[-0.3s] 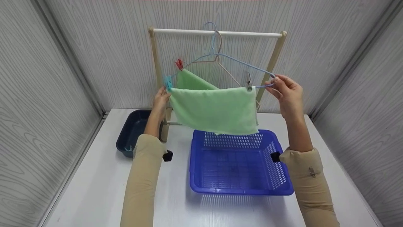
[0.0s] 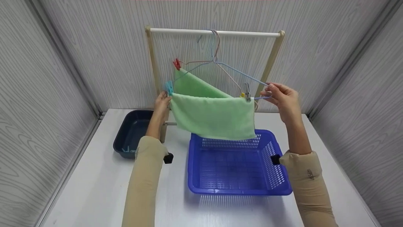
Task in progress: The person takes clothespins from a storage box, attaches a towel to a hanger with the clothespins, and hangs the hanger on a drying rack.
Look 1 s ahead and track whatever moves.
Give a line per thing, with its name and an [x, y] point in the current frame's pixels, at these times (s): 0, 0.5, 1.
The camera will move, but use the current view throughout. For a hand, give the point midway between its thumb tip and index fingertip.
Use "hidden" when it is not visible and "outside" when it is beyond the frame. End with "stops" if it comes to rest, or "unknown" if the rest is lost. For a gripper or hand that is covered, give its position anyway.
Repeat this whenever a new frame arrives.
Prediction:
right hand: [265, 83] [261, 88] [255, 94]

